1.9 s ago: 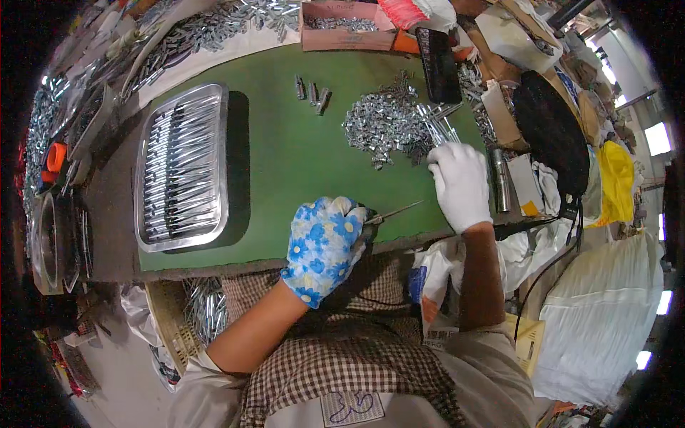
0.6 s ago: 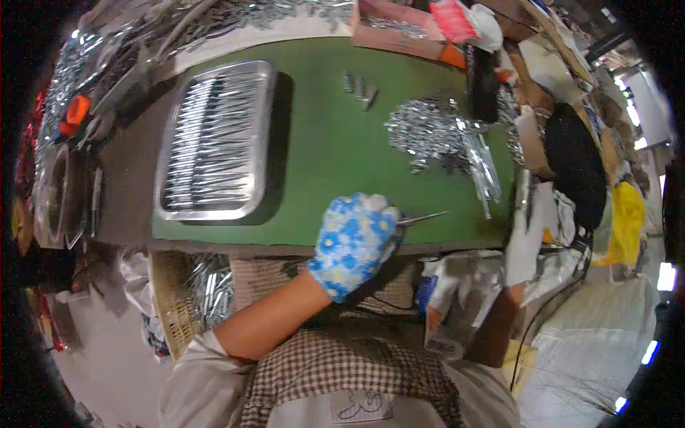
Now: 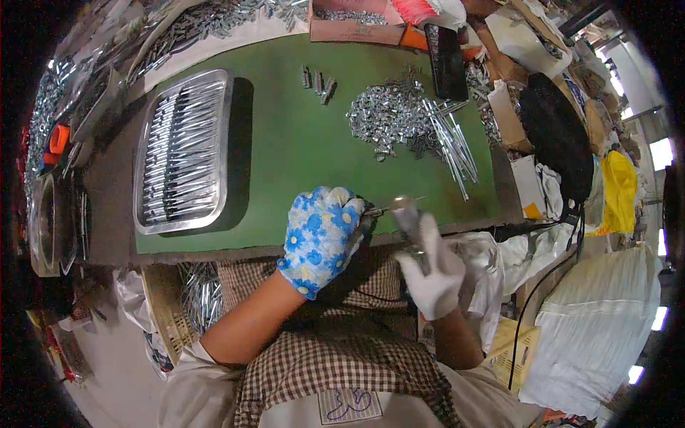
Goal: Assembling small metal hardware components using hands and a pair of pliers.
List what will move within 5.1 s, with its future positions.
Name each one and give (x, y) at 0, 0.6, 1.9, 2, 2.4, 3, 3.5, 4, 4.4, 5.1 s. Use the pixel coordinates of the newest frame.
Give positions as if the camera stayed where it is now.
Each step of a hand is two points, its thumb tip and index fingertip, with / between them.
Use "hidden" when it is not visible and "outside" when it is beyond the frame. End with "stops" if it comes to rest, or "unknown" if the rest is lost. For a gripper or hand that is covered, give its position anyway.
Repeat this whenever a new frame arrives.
steel cylinder tapping tool: (410, 225) (493, 175) (509, 183) stops
short metal sleeve: (306, 77) (306, 77) (306, 77) (306, 77) (331, 125) (368, 201) (372, 204) stops
thin metal rod: hidden hidden (392, 192) (386, 191) (384, 196) (392, 201) (395, 201) (394, 200) (404, 197) (406, 196)
left hand: (360, 226)/(360, 207) (368, 226)/(373, 210) (262, 146)/(273, 125) (289, 111)/(294, 94) (290, 97)/(292, 92) (352, 216)/(352, 198) (354, 220)/(358, 199) (356, 221)/(360, 199) (357, 220)/(364, 196) (359, 219)/(360, 204)
right hand: (394, 253)/(418, 209) (485, 173)/(500, 158) (414, 202)/(406, 187) (408, 203)/(398, 188) (403, 205)/(397, 193) (411, 203)/(411, 196) (412, 201)/(412, 194) (413, 194)/(414, 189) (421, 151)/(422, 147) (384, 211)/(374, 194)

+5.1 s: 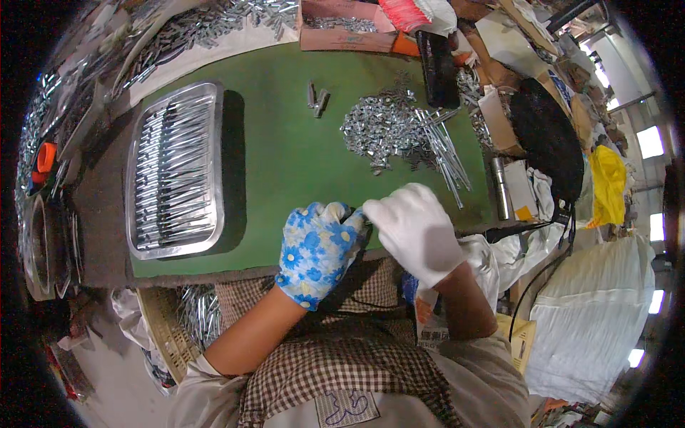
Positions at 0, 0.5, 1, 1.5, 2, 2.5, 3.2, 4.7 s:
steel cylinder tapping tool: (501, 188) (502, 180) (398, 231) (504, 187) (512, 200) stops
thin metal rod: (403, 206) (405, 205) (405, 203) (402, 210) (201, 200) (184, 223) hidden hidden
short metal sleeve: (322, 103) (322, 103) (322, 103) (322, 103) (322, 103) (322, 103) hidden (371, 223)
thin metal rod: hidden hidden hidden hidden hidden hidden (405, 195) (401, 215)
left hand: (357, 232)/(358, 216) (359, 227)/(362, 210) (357, 231)/(361, 209) (369, 234)/(377, 213) (170, 217)/(168, 200) (145, 243)/(150, 221) (324, 107)/(325, 94) (351, 239)/(357, 218)
right hand: (382, 222)/(372, 207) (497, 187)/(513, 166) (395, 250)/(409, 205) (493, 190)/(508, 174) (469, 161)/(475, 156) (476, 173)/(480, 163) (418, 209)/(417, 193) (437, 166)/(439, 161)

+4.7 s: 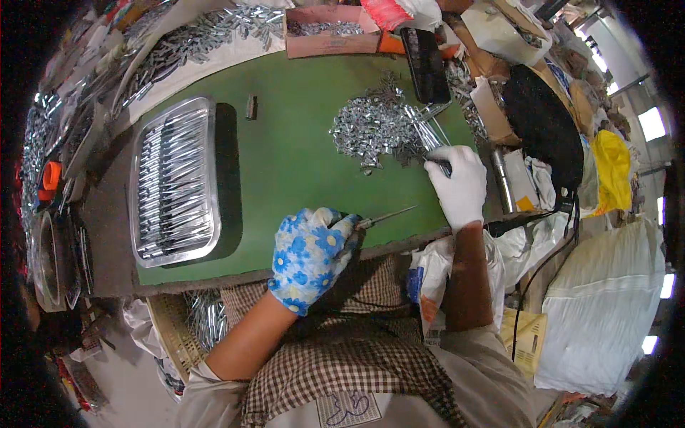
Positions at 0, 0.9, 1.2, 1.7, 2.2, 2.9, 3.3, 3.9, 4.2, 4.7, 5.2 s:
steel cylinder tapping tool: (502, 180) (502, 180) (461, 202) (382, 241) (494, 186) (502, 189) stops
thin metal rod: (395, 214) (396, 213) (397, 212) (392, 209) (394, 210) (182, 215) hidden hidden hidden hidden hidden
left hand: (346, 240)/(351, 219) (350, 242)/(348, 227) (351, 238)/(354, 218) (348, 242)/(351, 218) (362, 233)/(365, 212) (154, 233)/(147, 211) (147, 229)/(149, 210) (246, 96)/(248, 88) (145, 220)/(148, 204) (147, 248)/(150, 223) (147, 248)/(147, 221)
right hand: (431, 163)/(432, 158) (369, 232)/(358, 219) (482, 180)/(493, 155) (396, 257)/(398, 218) (487, 193)/(505, 175) (470, 158)/(475, 153) (475, 180)/(476, 167) (405, 204)/(402, 192) (410, 202)/(405, 189) stops

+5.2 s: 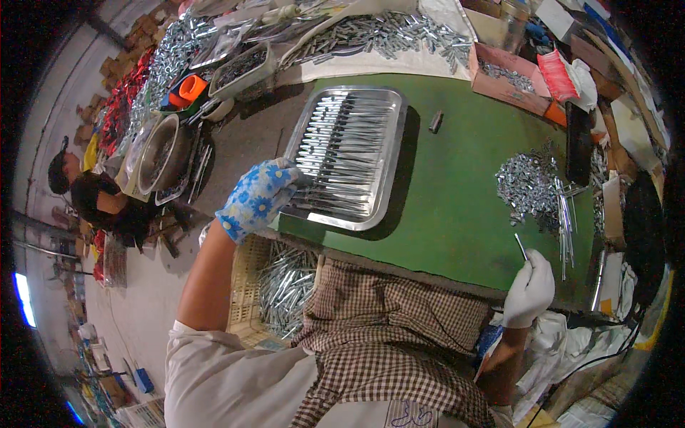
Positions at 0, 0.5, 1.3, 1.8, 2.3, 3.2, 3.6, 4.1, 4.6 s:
steel cylinder tapping tool: (597, 280) (597, 280) (597, 280) (597, 280) (597, 280) (597, 280) (597, 280) (591, 265) (514, 286)
short metal sleeve: (436, 122) (457, 172) (483, 264) (485, 266) (494, 264) stops
thin metal rod: (522, 248) (519, 246) (505, 264) (502, 269) (517, 265) hidden hidden (521, 265) (525, 270)
left hand: (284, 195)/(299, 173) (435, 121)/(435, 112) (466, 270)/(473, 256) (467, 273)/(475, 256) (477, 274)/(484, 258) stops
right hand: (528, 262)/(529, 251) (522, 262)/(526, 249) (519, 274)/(522, 267) (513, 275)/(514, 267) (551, 241)/(555, 236) (508, 272)/(509, 261) (502, 272)/(507, 264) (578, 276)/(598, 259) (500, 302)/(530, 269)

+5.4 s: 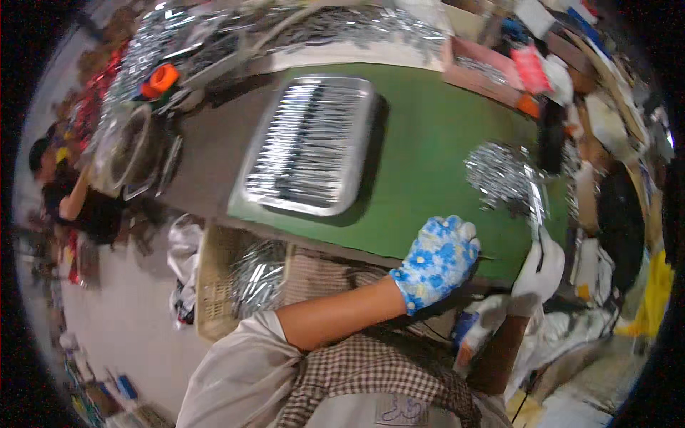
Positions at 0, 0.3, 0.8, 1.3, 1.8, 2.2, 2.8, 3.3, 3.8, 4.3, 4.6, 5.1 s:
steel cylinder tapping tool: (560, 260) (576, 256) stops
thin metal rod: (488, 258) (324, 149) (302, 177) hidden hidden hidden hidden hidden hidden hidden hidden hidden
handful of metal sleeves: hidden hidden hidden hidden hidden hidden hidden hidden (346, 35) (371, 34) (389, 42) (413, 69)
left hand: (460, 259)/(462, 246) (293, 172)/(292, 149) (266, 188)/(269, 160) (267, 193)/(270, 162) (282, 190)/(278, 157) (258, 175)/(258, 148) (284, 202)/(286, 155) (365, 69)/(365, 44) (350, 18)/(326, 15) (382, 34)/(363, 22) (400, 44)/(381, 37) (422, 70)/(407, 62)
right hand: (537, 245)/(545, 229) (524, 242)/(527, 228) (520, 240)/(522, 225) (519, 240)/(522, 226) (517, 241)/(520, 228) (515, 241)/(517, 229) (521, 241)/(520, 229) (508, 244)/(514, 232) (500, 262)/(508, 244) (504, 249)/(507, 236) (506, 247)/(510, 235) (505, 237)/(509, 229)

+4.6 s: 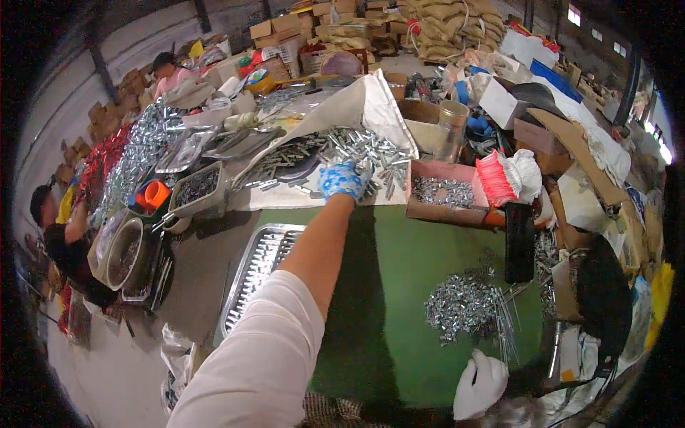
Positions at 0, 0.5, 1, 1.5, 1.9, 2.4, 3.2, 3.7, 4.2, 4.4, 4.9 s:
handful of metal sleeves: (356, 171) (379, 201) (401, 251) (397, 281) (384, 303) stops
short metal sleeve: hidden hidden hidden hidden hidden hidden hidden (406, 245) (407, 375) (416, 375) (431, 375)
left hand: (366, 173)/(350, 165) (387, 201)/(373, 193) (404, 246)/(390, 233) (416, 304)/(410, 271) (346, 275)/(357, 263) (326, 209)/(329, 197) (372, 151)/(363, 146) (384, 261)/(370, 241) (385, 382)/(386, 365) (404, 381)/(406, 369) (418, 385)/(423, 372)
right hand: (472, 362)/(475, 352) (473, 352)/(477, 344) (476, 344)/(480, 336) (477, 346)/(480, 336) (477, 358)/(479, 348) (472, 367)/(475, 357) (471, 370)/(476, 357) (471, 354)/(475, 346) (507, 320)/(516, 316) (513, 319)/(518, 319) (497, 356)/(499, 348)

